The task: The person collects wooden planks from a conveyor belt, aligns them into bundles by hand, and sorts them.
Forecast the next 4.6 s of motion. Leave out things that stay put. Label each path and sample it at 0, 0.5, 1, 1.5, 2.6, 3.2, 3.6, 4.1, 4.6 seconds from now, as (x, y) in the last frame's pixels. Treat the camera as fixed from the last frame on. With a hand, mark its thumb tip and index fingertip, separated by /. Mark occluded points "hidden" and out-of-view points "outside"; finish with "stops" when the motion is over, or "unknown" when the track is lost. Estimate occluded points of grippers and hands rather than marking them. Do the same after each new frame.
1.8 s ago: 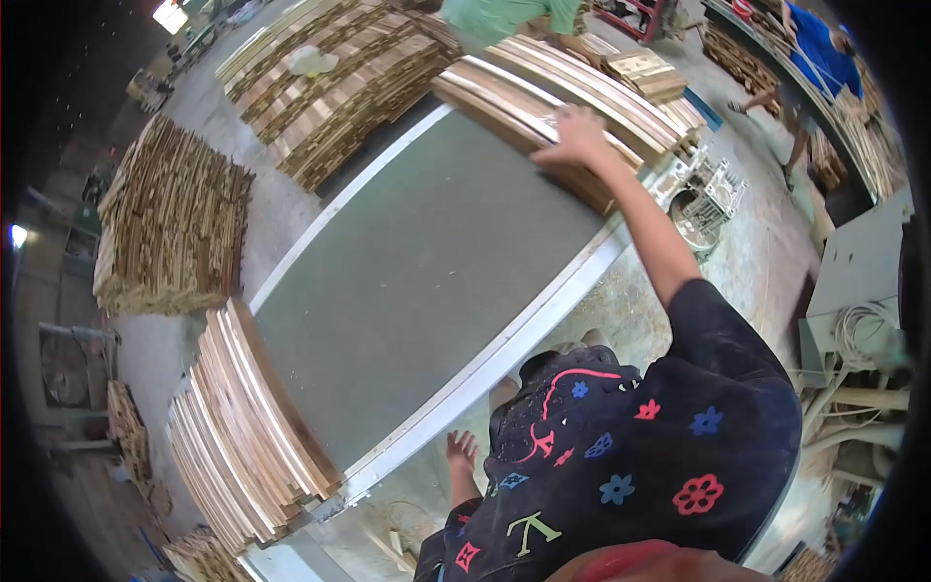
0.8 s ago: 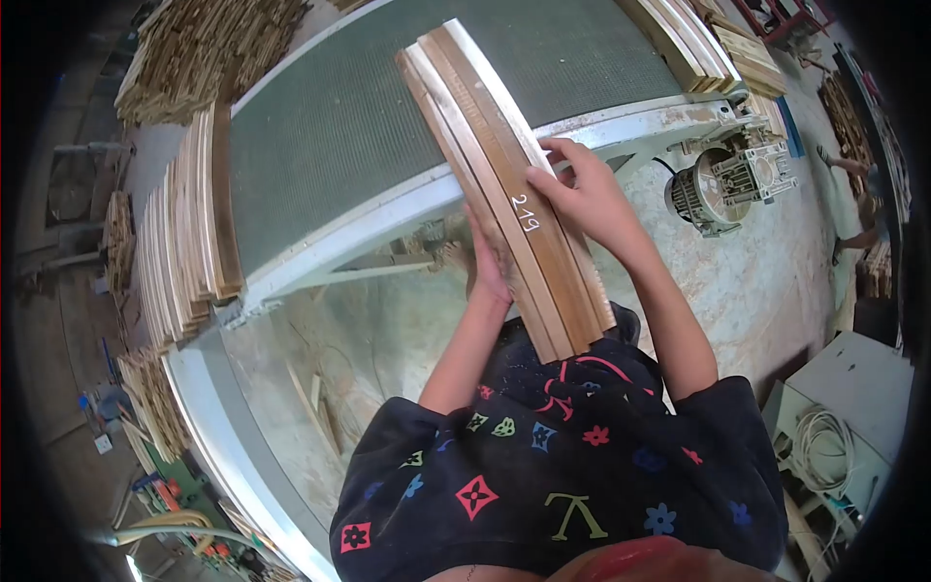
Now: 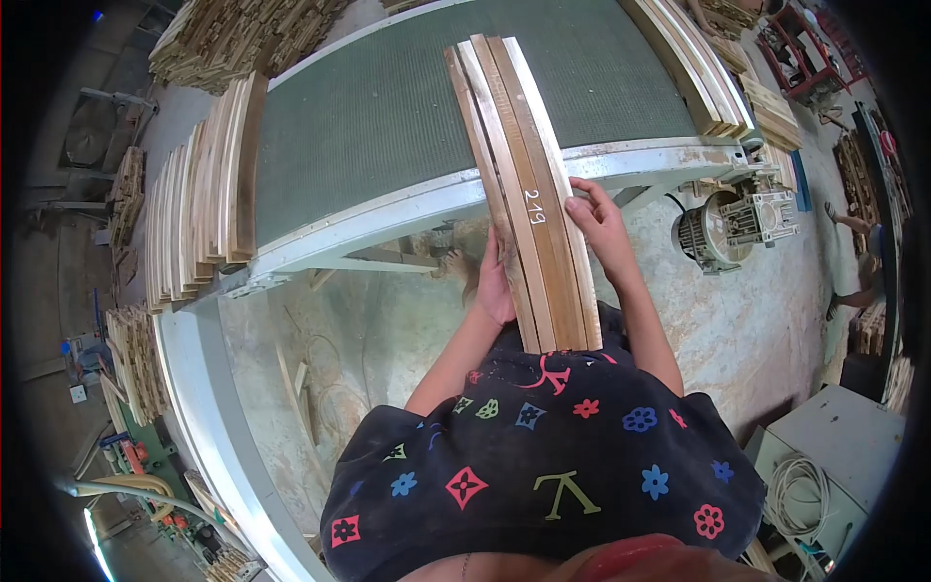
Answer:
bundle of wooden planks marked 219: (527, 192) (524, 193) (521, 194) (519, 196) (469, 205) (471, 197) (483, 189) (496, 205) (458, 156)
left hand: (488, 228)/(541, 220) (487, 232)/(539, 227) (485, 231)/(535, 225) (482, 234)/(539, 224) (468, 231)/(531, 222) (445, 222)/(532, 214) (463, 235)/(528, 224) (474, 236)/(542, 219) (566, 225)/(590, 214)
right hand: (566, 205)/(566, 181) (551, 215)/(562, 183) (555, 208)/(559, 184) (544, 216)/(561, 180) (617, 134)/(566, 112) (522, 174)/(485, 191) (472, 260)/(452, 224) (444, 79)/(491, 68) (492, 198)/(502, 111)

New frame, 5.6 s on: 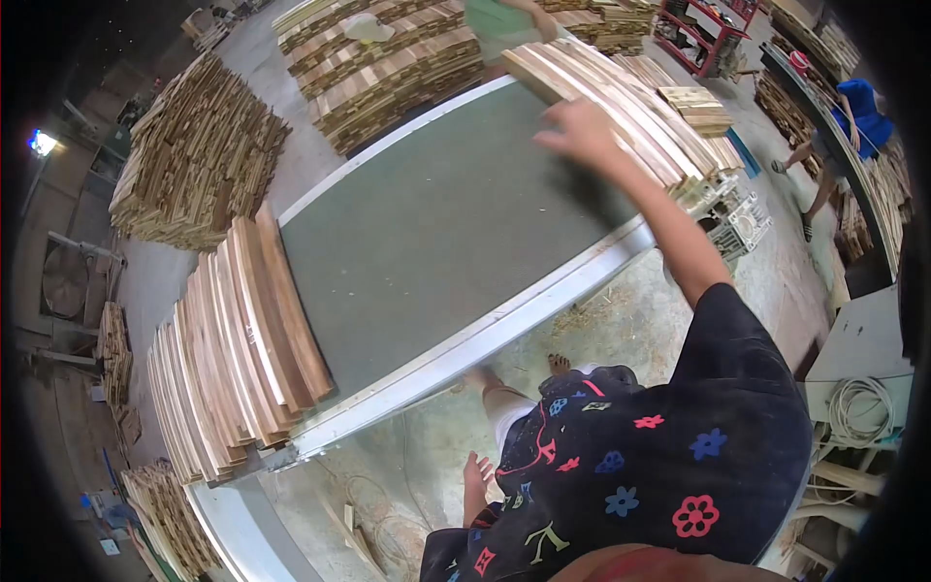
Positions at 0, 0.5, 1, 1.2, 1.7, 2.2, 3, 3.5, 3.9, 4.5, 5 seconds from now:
bundle of pale and brown wooden planks: (579, 113) (579, 113) (579, 113) (583, 118) (580, 125) (573, 198) (561, 305) (558, 302) (560, 302) (580, 310) (571, 299)
left hand: (472, 451)/(478, 453) (496, 389)/(503, 381) (314, 364)/(282, 342) (295, 365)/(265, 347) (276, 375)/(254, 362) (580, 376)/(586, 356) (548, 342)/(580, 321) (535, 338)/(574, 316) (575, 361)/(565, 341) (573, 456)/(547, 397) (528, 363)/(563, 348)
right hand: (538, 149)/(550, 123) (640, 193)/(674, 161) (643, 197)/(684, 168) (635, 200)/(669, 175) (565, 142)/(609, 104) (551, 218)/(581, 158) (610, 316)/(603, 286) (604, 310)/(595, 281) (615, 291)/(609, 266) (619, 375)/(587, 373) (628, 271)/(629, 267)

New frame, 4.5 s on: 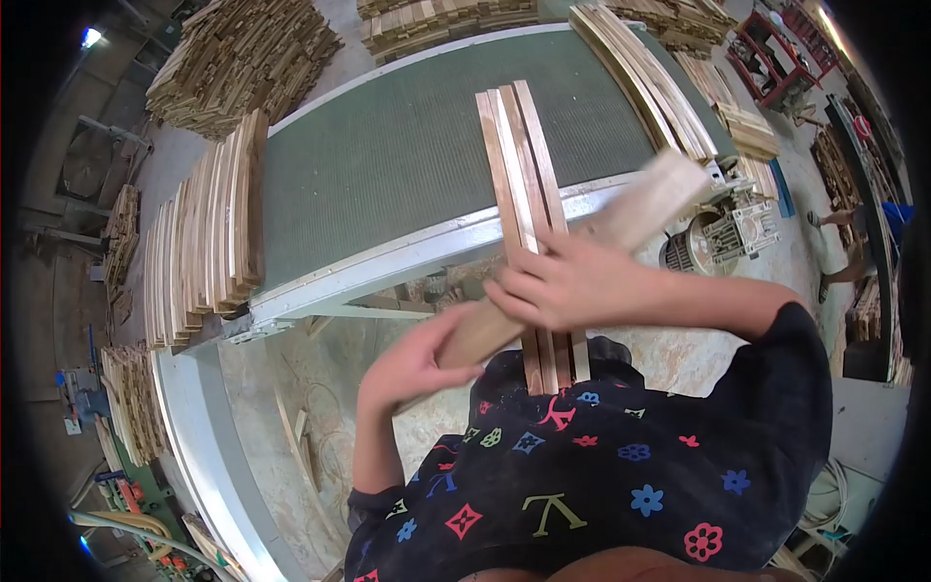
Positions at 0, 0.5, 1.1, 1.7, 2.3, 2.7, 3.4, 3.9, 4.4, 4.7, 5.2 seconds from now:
bundle of pale and brown wooden planks: (534, 230) (535, 230) (524, 224) (300, 189) (250, 197) stops
bundle of knotty wooden planks: hidden hidden hidden hidden (623, 88) (623, 88) (593, 88) (573, 148) (526, 237) (520, 243) (528, 230)
left hand: (478, 371)/(474, 304) (475, 276)/(520, 279) (507, 266)/(559, 265) (370, 379)/(398, 345) (397, 335)/(427, 330) (437, 338)/(452, 343) (437, 356)/(449, 359) (478, 285)/(530, 280) (505, 252)/(553, 244) (491, 269)/(535, 260) (503, 261)/(521, 255)
right hand: (549, 298)/(508, 277) (597, 209)/(603, 212) (501, 249)/(536, 184) (284, 203)/(284, 150) (442, 205)/(441, 191) (649, 166)/(718, 156) (591, 110)/(643, 80) (561, 168)/(589, 115) (568, 237)/(574, 204) (556, 256)/(563, 222) (549, 238)/(555, 205)

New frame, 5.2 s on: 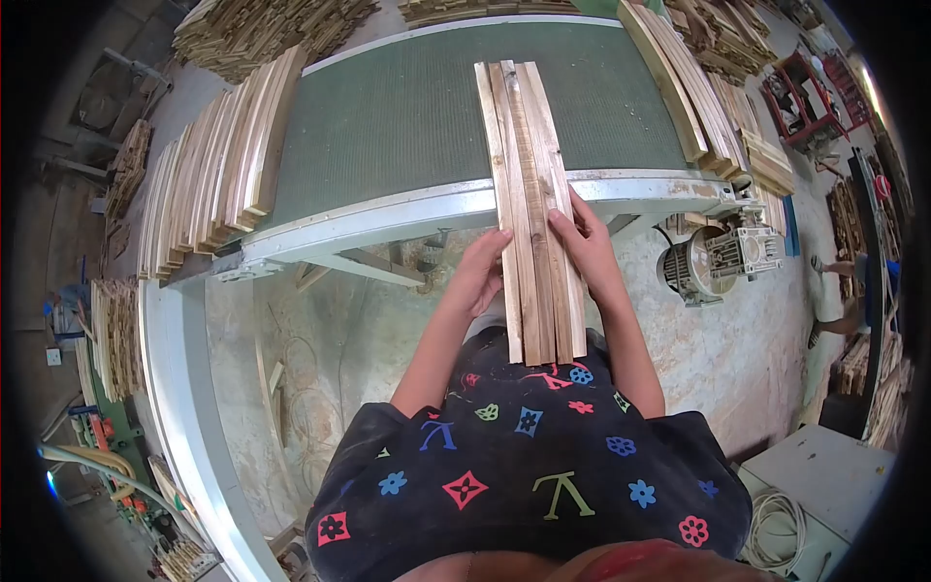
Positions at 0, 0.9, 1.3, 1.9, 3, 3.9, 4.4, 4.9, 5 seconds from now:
bundle of knotty wooden planks: (532, 208) (529, 205) (528, 206) (525, 205) (519, 205) (513, 214) (526, 205) (518, 209) (519, 210)
single brown wooden plank: hidden hidden hidden hidden hidden (567, 295) (558, 205) (551, 213) (552, 214)
left hand: (503, 228)/(522, 227) (479, 266)/(540, 272) (493, 278)/(539, 275) (472, 227)/(565, 219) (486, 253)/(543, 240) (485, 249)/(546, 240) (479, 254)/(539, 245) (483, 253)/(542, 242) (480, 252)/(535, 241)
right hand: (552, 214)/(563, 184) (561, 273)/(565, 214) (560, 271)/(566, 211) (563, 354)/(582, 284) (569, 243)/(575, 208) (570, 378)/(597, 314) (551, 117)/(547, 117) (537, 193)/(547, 174) (541, 213)/(551, 193)

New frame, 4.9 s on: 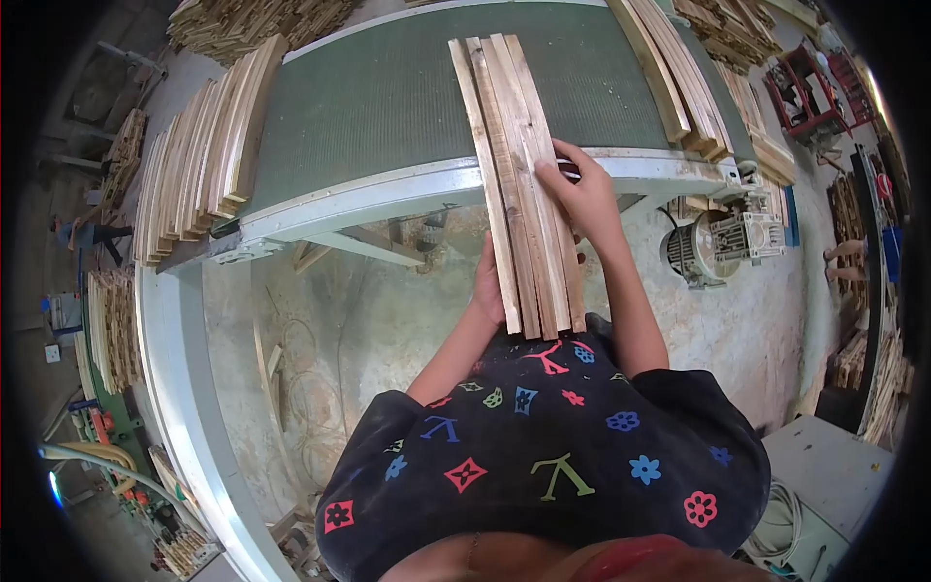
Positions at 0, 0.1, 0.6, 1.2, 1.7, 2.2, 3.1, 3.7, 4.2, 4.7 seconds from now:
bundle of knotty wooden planks: (521, 186) (522, 187) (518, 186) (523, 164) (501, 164) (502, 184) (497, 166) (318, 106) (247, 127) (247, 127)
single brown wooden plank: (557, 189) (558, 190) (556, 191) (573, 158) (552, 156) (594, 121) hidden hidden hidden hidden
left hand: (486, 229)/(547, 220) (483, 229)/(539, 218) (482, 225)/(533, 213) (443, 163)/(502, 145) (421, 159)/(480, 139) (457, 209)/(536, 204) (486, 222)/(542, 215) (353, 230)/(410, 229) (373, 342)/(389, 342) (402, 357)/(409, 354)
right hand: (543, 168)/(552, 149) (548, 189)/(557, 169) (558, 201)/(558, 188) (583, 148)/(558, 120) (575, 135)/(543, 119) (559, 57)/(552, 52) (492, 208)/(528, 133) (290, 118)/(321, 62) (274, 97)/(281, 93) (275, 95)/(280, 94)

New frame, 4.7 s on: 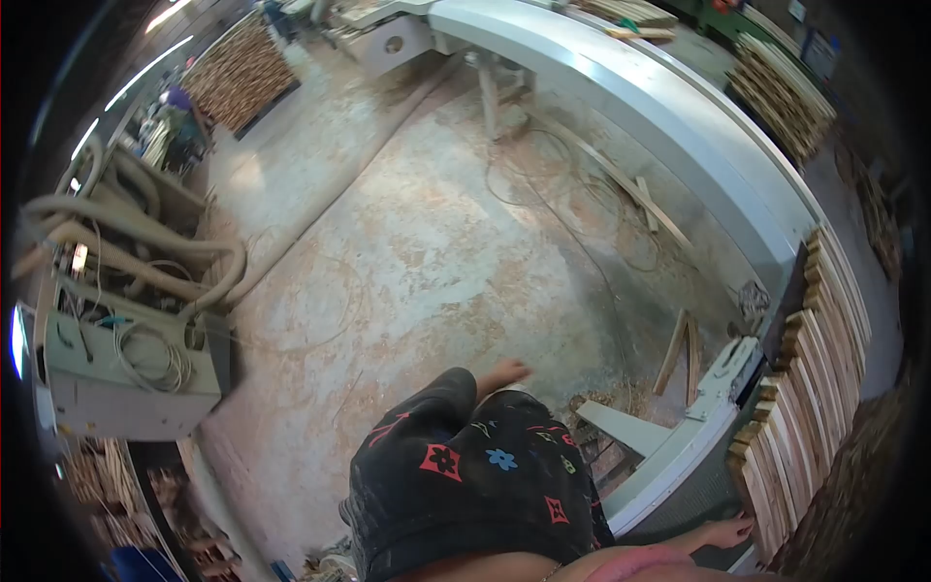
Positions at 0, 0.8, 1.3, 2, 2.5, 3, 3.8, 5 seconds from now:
bundle of pinkish wooden planks: hidden hidden hidden outside outside outside outside (558, 545)
left hand: (532, 372)/(528, 372) outside (196, 442)/(217, 429) (523, 400)/(577, 397) (505, 510)/(540, 522) (475, 561)/(504, 570) (536, 547)/(516, 542) (581, 509)/(535, 521)
right hand: (753, 518)/(751, 517) (756, 507)/(757, 506) (757, 499)/(761, 500) (580, 538)/(593, 528) outside outside outside (537, 563)/(537, 574)

